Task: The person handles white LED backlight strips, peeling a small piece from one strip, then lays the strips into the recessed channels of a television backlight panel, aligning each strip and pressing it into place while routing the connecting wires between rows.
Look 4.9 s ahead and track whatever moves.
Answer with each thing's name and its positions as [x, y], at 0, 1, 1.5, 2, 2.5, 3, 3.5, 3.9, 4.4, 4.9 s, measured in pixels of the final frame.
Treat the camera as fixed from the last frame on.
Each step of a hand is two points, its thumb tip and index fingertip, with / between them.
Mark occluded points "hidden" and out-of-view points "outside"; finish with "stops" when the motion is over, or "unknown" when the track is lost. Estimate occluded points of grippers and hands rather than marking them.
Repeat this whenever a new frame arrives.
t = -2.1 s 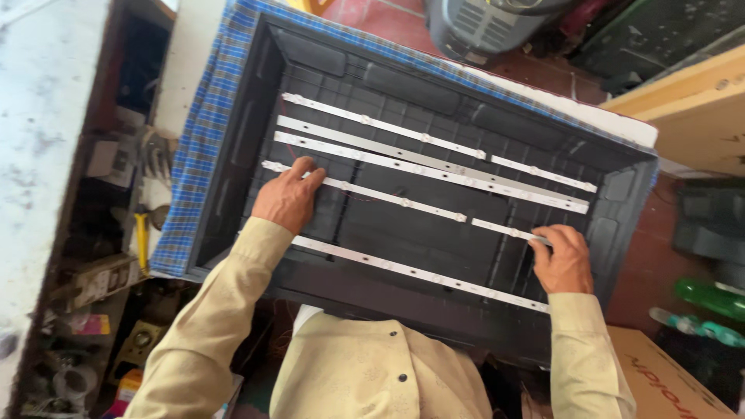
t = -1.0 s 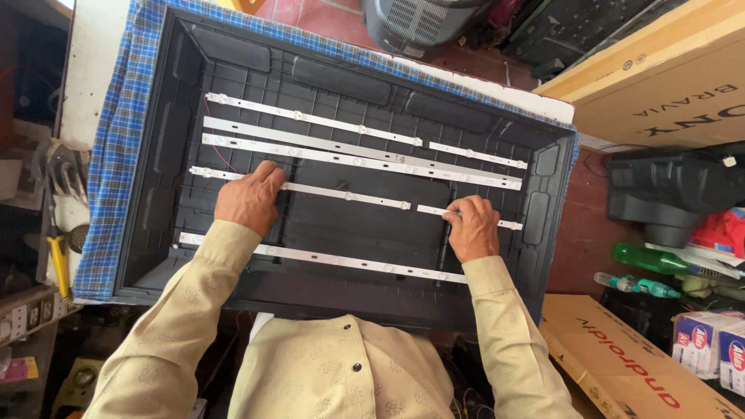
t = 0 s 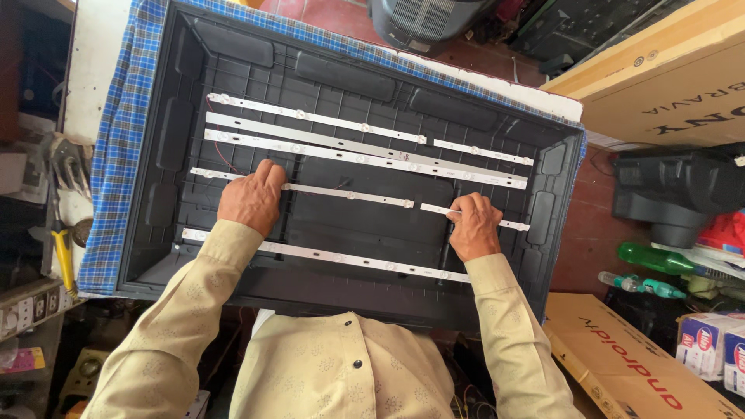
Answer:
narrow white LED strip with round lenses: [360, 197] [356, 195] [350, 192] [349, 189] [352, 188] [352, 188] [346, 205] [351, 211] [351, 197] [349, 206]
small piece of black tape: [417, 205] [418, 205] [416, 205] [415, 203] [424, 204] [429, 207] [433, 219] [434, 227] [421, 213] [468, 192]
left hand: [271, 187]/[276, 182] [328, 200]/[334, 190] [404, 199]/[402, 194] [403, 196]/[402, 195] [403, 200]/[409, 193] [404, 212]/[407, 206] [394, 228]/[407, 212] [393, 235]/[407, 226] [396, 214]/[407, 205] [398, 223]/[405, 217]
right hand: [450, 211]/[452, 206] [418, 211]/[422, 198] [420, 205]/[420, 203] [444, 221]/[440, 217] [432, 214]/[437, 187] [426, 219]/[429, 197] [423, 226]/[436, 192] [422, 236]/[439, 201] [424, 229]/[444, 208] [462, 188]/[476, 180]

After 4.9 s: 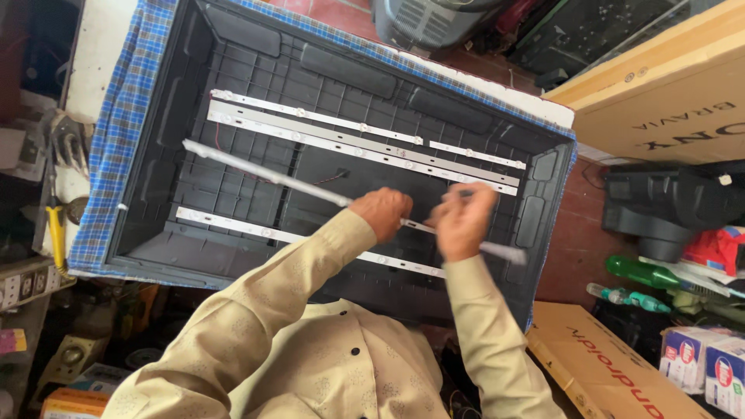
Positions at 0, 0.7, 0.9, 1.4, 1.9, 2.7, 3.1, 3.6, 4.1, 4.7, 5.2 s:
narrow white LED strip with round lenses: [346, 203] [365, 202] [368, 205] [361, 197] [358, 205] stops
wide white LED strip with slots: [297, 239] [297, 239] [297, 239] [297, 239] [297, 239] [297, 239] [297, 239] [297, 239] [333, 249] stops
small piece of black tape: [463, 194] [501, 185] [504, 197] [485, 217] [408, 242] [348, 211] hidden hidden hidden hidden hidden
thin black wire with white connector: [122, 207] [122, 207] [122, 207] [122, 207] [122, 207] [122, 207] [122, 207] [144, 213] [162, 217] [198, 228] [175, 232]
left hand: [393, 222]/[400, 216] [404, 237]/[420, 228] [407, 233]/[425, 222] [409, 226]/[427, 208] [405, 243]/[406, 242] [345, 217]/[336, 210] [239, 235]/[227, 236] [189, 227]/[186, 225] [192, 219]/[187, 205] [206, 225]/[214, 217] [199, 233]/[207, 219]
right hand: [458, 190]/[472, 183] [514, 191]/[501, 186] [515, 200]/[507, 200] [493, 227]/[490, 217] [420, 245]/[415, 243] [359, 231]/[355, 215] [354, 168]/[357, 162] outside [257, 221]/[260, 212] [266, 47]/[267, 37] [230, 12]/[239, 16]

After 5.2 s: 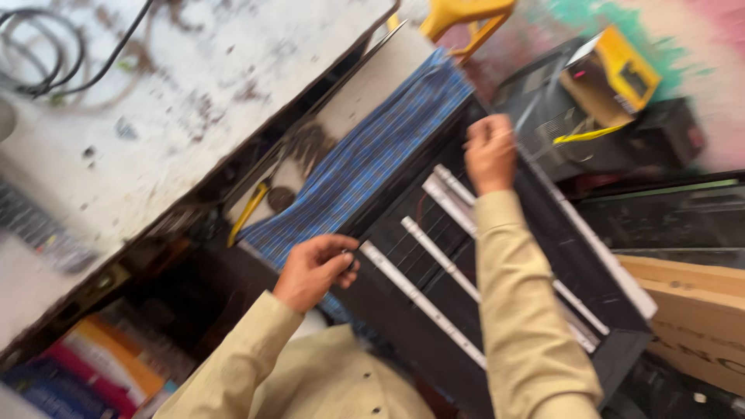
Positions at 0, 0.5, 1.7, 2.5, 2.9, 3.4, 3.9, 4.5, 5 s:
wide white LED strip with slots: [448, 326] [448, 326] [448, 326] [451, 330] [454, 342] [463, 344] [468, 350] [471, 353] [471, 358]
thin black wire with white connector: [347, 255] [323, 221] hidden [362, 244] [360, 244] [369, 247] stops
left hand: [346, 256]/[354, 246] [313, 221]/[319, 214] [337, 262]/[338, 261] [354, 246]/[356, 240] [353, 242]/[353, 231] [361, 245]/[362, 236] [362, 247]/[364, 237] [366, 248]/[368, 240] [367, 249]/[368, 243]

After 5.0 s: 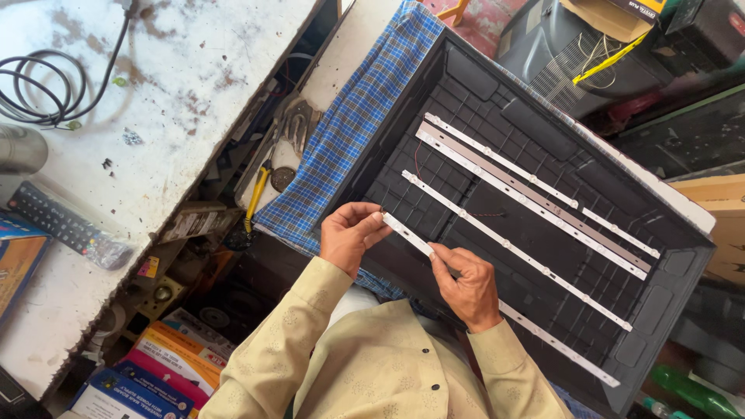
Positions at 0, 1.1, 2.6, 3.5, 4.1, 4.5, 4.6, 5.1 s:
wide white LED strip with slots: [499, 303] [502, 308] [489, 277] stops
left hand: [377, 215]/[378, 210] [380, 222]/[374, 219] [390, 184]/[392, 181] [396, 180]/[396, 180] [393, 177]/[396, 178] [395, 181]/[397, 183] [395, 182]/[398, 184] [397, 189]/[400, 191]
right hand: [434, 256]/[431, 242] [434, 260]/[431, 247] [447, 217]/[453, 209] [455, 215]/[453, 209] [435, 192]/[438, 181] [411, 183]/[417, 173] [416, 184]/[424, 176] [406, 196]/[404, 193]

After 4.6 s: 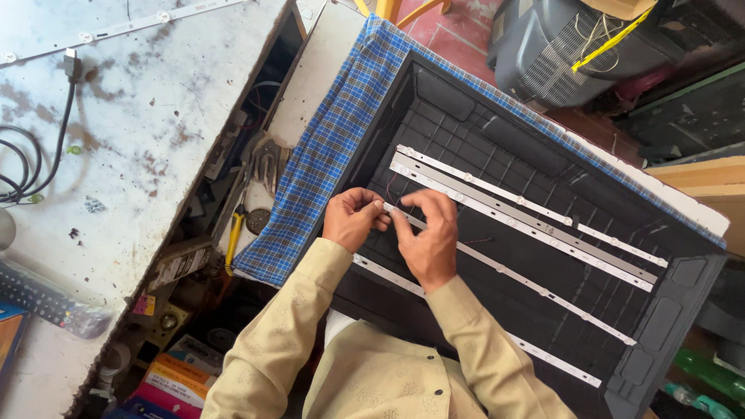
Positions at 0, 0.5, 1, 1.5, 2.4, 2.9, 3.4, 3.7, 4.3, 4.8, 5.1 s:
narrow white LED strip with round lenses: [508, 272] [506, 270] [507, 270] [507, 270] [506, 273] [509, 270] [523, 273] [493, 214] [195, 84] [117, 87] [117, 87]
thin red and black wire: [389, 189] [392, 193] [394, 193] [394, 193] [394, 193] [395, 191] [409, 207] [417, 217] [422, 216] [426, 215] [428, 215]
left hand: [379, 202]/[382, 203] [382, 209]/[385, 211] [388, 213]/[392, 213] [388, 211]/[392, 212] [380, 200]/[384, 202] [382, 206]/[385, 207] [387, 199]/[390, 200] [395, 194]/[398, 193] [406, 191]/[410, 183] [413, 206]/[415, 205] [405, 204]/[406, 205]
right hand: [395, 211]/[404, 202] [389, 220]/[387, 216] [394, 222]/[393, 217] [397, 222]/[394, 219] [409, 222]/[411, 216] [411, 227]/[417, 208] [454, 242]/[457, 239] [487, 213]/[489, 203] [172, 93]/[145, 84] [255, 133]/[232, 107] [500, 195]/[502, 189]

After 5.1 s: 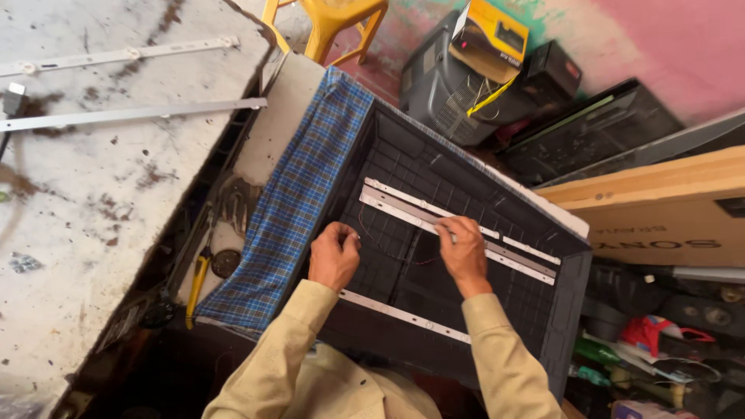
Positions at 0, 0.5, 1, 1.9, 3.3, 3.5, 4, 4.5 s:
narrow white LED strip with black tape: [440, 212] [440, 212] [440, 212] [440, 212] [440, 212] [440, 212] [440, 212] [461, 222]
wide white LED strip with grey back: [459, 230] [459, 233] [465, 274] [478, 278] [435, 278] [434, 277] [439, 267] [446, 267]
thin red and black wire: [378, 242] [374, 251] [373, 252] [368, 253] [345, 221] [344, 218] [368, 248] [374, 248]
left hand: [353, 234]/[353, 235] [335, 223]/[336, 225] [337, 216]/[339, 219] [337, 223]/[339, 224] [325, 225]/[332, 221] [324, 224]/[330, 221] [328, 216]/[330, 209] [332, 210]/[333, 203]
right hand: [435, 220]/[435, 214] [455, 231]/[456, 226] [435, 266]/[434, 252] [439, 266]/[438, 255] [423, 279]/[424, 266] [428, 279]/[432, 265] [431, 263]/[437, 251] [433, 216]/[436, 209]

